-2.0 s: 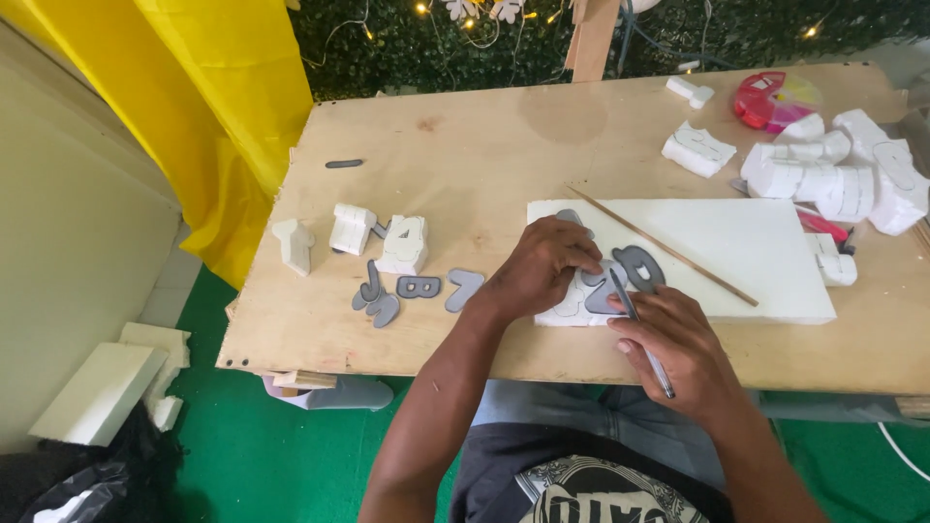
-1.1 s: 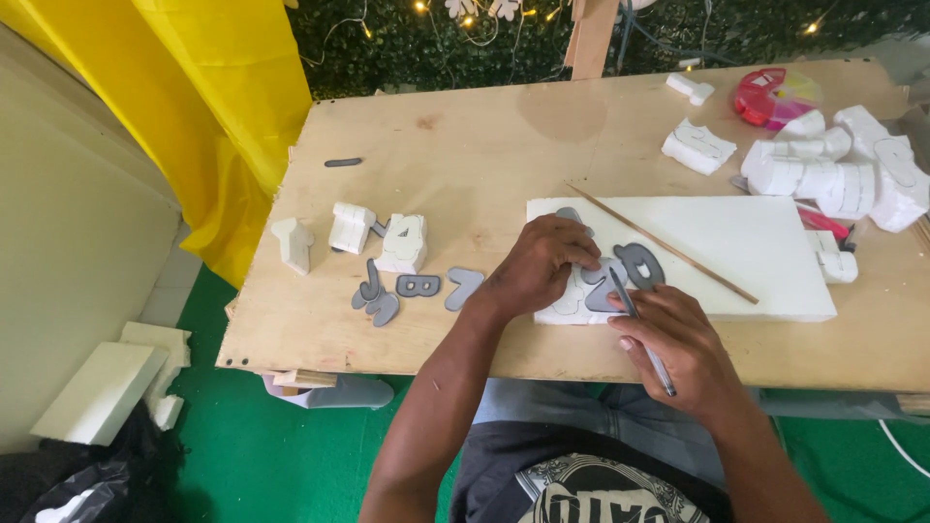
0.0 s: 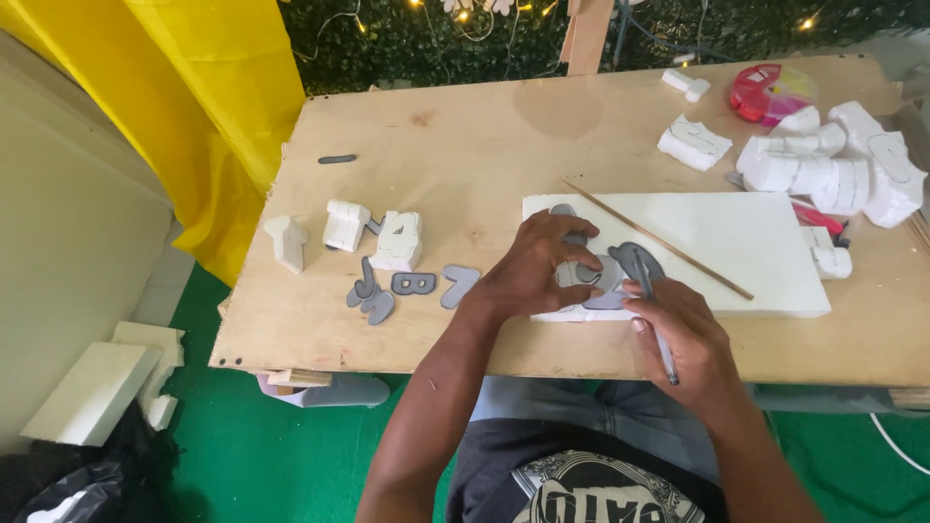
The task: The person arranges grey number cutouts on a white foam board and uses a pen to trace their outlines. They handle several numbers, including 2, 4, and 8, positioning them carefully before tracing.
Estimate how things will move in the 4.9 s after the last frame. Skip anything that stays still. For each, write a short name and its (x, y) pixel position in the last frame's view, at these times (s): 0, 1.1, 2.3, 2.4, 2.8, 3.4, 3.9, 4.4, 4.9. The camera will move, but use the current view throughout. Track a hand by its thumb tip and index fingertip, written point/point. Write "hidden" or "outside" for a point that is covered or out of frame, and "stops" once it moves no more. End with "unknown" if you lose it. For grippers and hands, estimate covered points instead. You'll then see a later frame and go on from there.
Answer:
ballpoint pen: (655, 318) (655, 326) (651, 331) (652, 332) (649, 333) (649, 332) (673, 305) (649, 333) (649, 334)
dark grey ring-shaped cutout: (638, 264) (638, 264) (638, 264) (638, 264) (638, 264) (638, 264) (666, 253) stops
left hand: (592, 291)/(600, 269) (578, 317)/(598, 275) (589, 308)/(601, 273) stops
right hand: (636, 322)/(621, 307) (635, 322)/(624, 316) (637, 327)/(625, 325) (637, 326)/(625, 324) (636, 325)/(623, 323) (635, 324)/(623, 321) (651, 301)/(647, 290) (632, 326)/(620, 320) (634, 326)/(621, 321)

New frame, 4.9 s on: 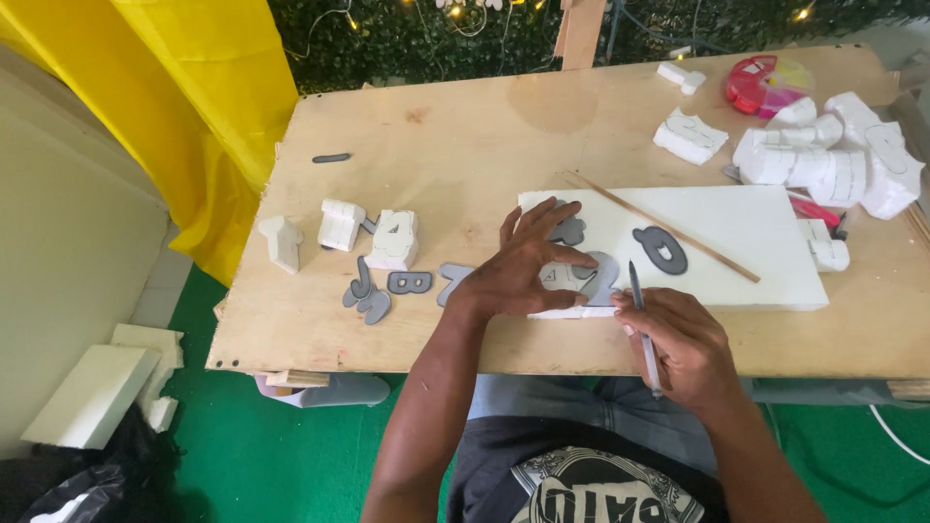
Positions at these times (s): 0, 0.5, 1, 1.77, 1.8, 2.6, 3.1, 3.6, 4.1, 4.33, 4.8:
ballpoint pen: (644, 328) (645, 328) (644, 326) (656, 313) (656, 316) (648, 312) (631, 310) (627, 307) (629, 308) (628, 306) (657, 300)
left hand: (582, 303)/(594, 267) (575, 287)/(595, 267) (577, 304)/(595, 269) (584, 287)/(576, 278) (586, 286)/(575, 277) (564, 255)/(599, 269) (562, 245)/(601, 266) (556, 246)/(600, 264) (556, 258)/(599, 263) (593, 267)/(597, 262) (590, 286)/(589, 258)
right hand: (629, 321)/(616, 316) (628, 320)/(615, 314) (631, 317)/(616, 311) (633, 314)/(625, 294) (631, 315)/(624, 297) (624, 316)/(620, 295) (634, 309)/(602, 301) (639, 308)/(600, 301) (636, 308)/(601, 303) (632, 306)/(599, 300) (638, 304)/(627, 292)

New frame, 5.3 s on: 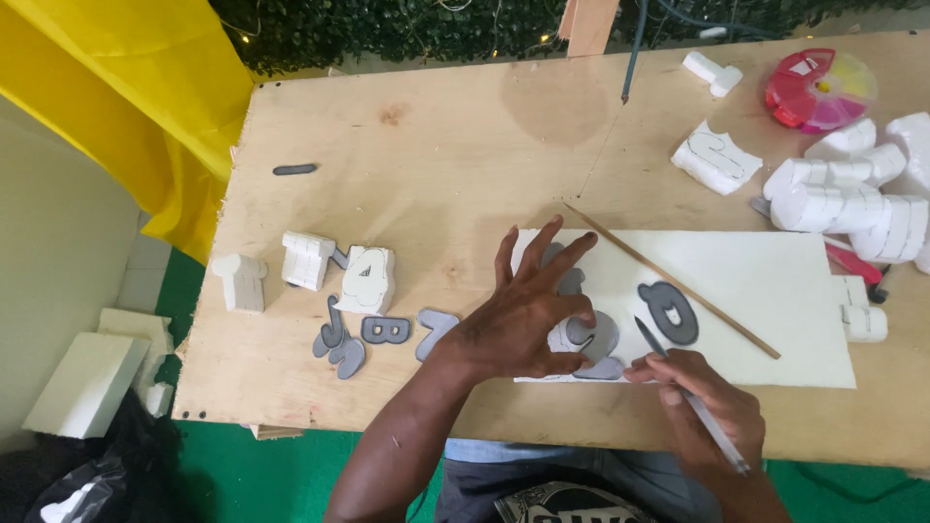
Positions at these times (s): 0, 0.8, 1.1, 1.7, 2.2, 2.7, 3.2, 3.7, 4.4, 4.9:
ballpoint pen: (690, 394) (666, 418) (666, 417) (678, 416) (708, 413) (688, 421) (673, 419) (720, 416) (715, 416) (725, 412)
right hand: (669, 387)/(647, 354) (631, 415)/(628, 396) (633, 415)/(628, 397) (644, 415)/(640, 399) (673, 409)/(671, 389) (650, 418)/(651, 398) (641, 416)/(639, 399) (685, 414)/(686, 392) (679, 412)/(680, 393) (688, 408)/(686, 390)

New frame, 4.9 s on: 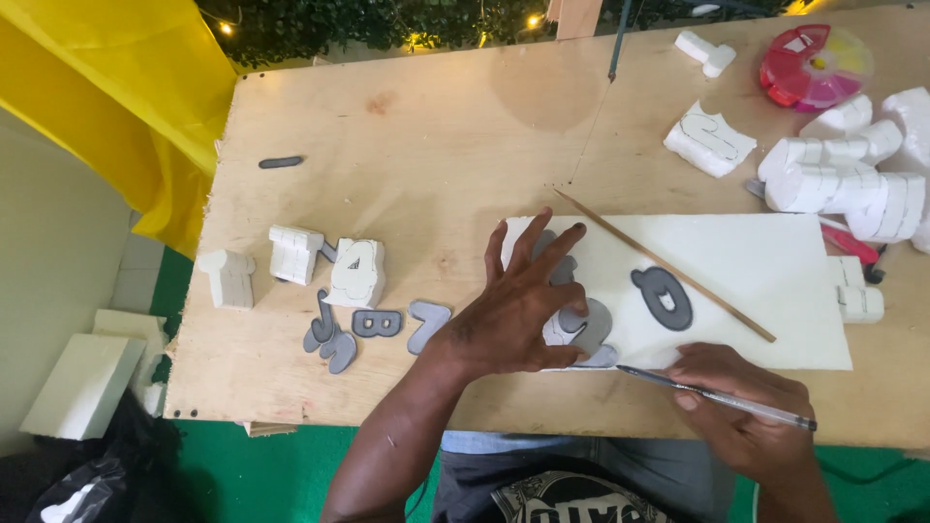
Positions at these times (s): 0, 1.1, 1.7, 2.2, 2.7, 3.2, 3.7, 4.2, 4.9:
ballpoint pen: (715, 397) (657, 335) (653, 338) (647, 338) (630, 323) (606, 307) (612, 297) (624, 289) (645, 284)
grey number 2 cutout: (593, 333) (590, 326) (587, 327) (581, 326) (580, 327) (573, 330) (572, 332) (577, 332) (581, 331)
right hand: (678, 393)/(676, 375) (627, 340)/(614, 328) (629, 344)/(616, 332) (619, 345)/(608, 334) (602, 337)/(594, 333) (581, 331)/(585, 337) (588, 323)/(588, 327) (599, 312)/(602, 313) (628, 300)/(626, 303)

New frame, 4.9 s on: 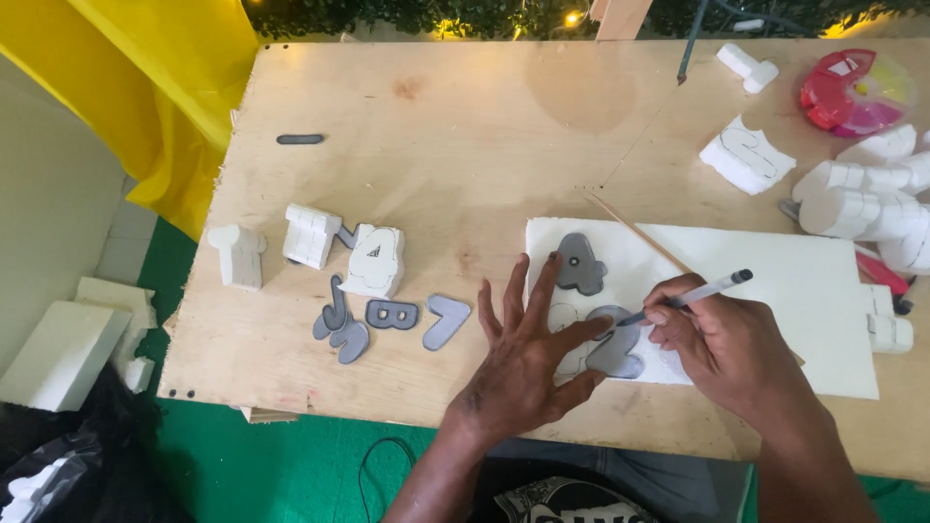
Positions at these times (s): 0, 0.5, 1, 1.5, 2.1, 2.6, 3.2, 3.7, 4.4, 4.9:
ballpoint pen: (683, 299) (703, 330) (692, 334) (695, 329) (692, 336) (700, 338) (683, 340) (681, 331) (693, 349) (708, 357)
left hand: (600, 376)/(609, 326) (600, 376)/(610, 326) (600, 376)/(610, 326) (601, 375)/(610, 325) (603, 374)/(611, 324) (604, 374)/(613, 324) (601, 374)/(611, 324) (600, 373)/(609, 324) (602, 376)/(609, 329) (595, 353)/(608, 338)
right hand: (665, 314)/(660, 317) (670, 335)/(660, 330) (660, 339)/(651, 335) (666, 334)/(660, 330) (661, 339)/(653, 339) (669, 338)/(661, 335) (652, 345)/(642, 339) (650, 338)/(643, 335) (668, 349)/(653, 341) (682, 354)/(669, 344)

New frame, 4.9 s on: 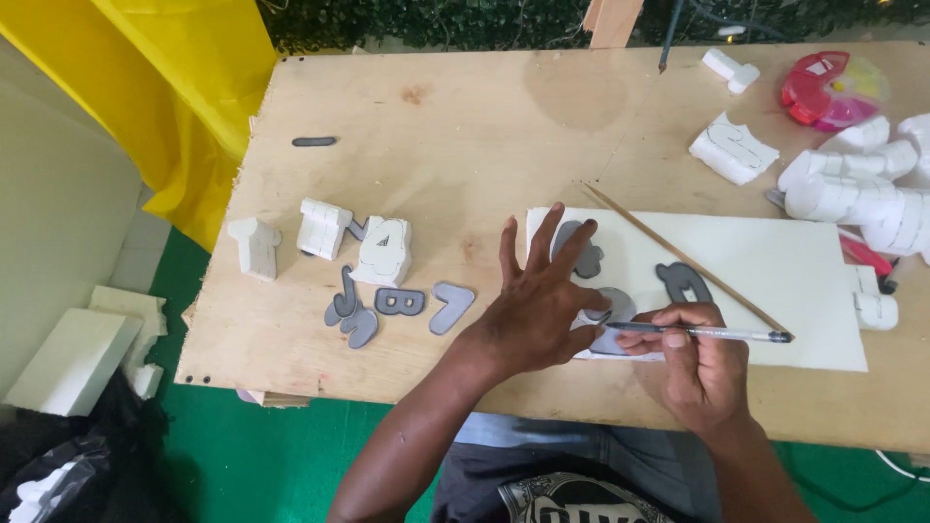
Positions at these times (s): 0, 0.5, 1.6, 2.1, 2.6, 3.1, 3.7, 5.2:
ballpoint pen: (697, 331) (679, 360) (650, 391) (658, 397) (739, 373) (714, 345) stops
left hand: (591, 330)/(603, 316) (596, 333)/(600, 318) (590, 337)/(597, 322) (590, 337)/(593, 323) (591, 333)/(594, 320) (596, 331)/(586, 324) (590, 334)/(585, 322) (622, 342)/(587, 321)
right hand: (672, 329)/(661, 321) (653, 358)/(643, 340) (619, 382)/(616, 363) (627, 387)/(622, 370) (709, 367)/(699, 350) (685, 342)/(672, 330) stops

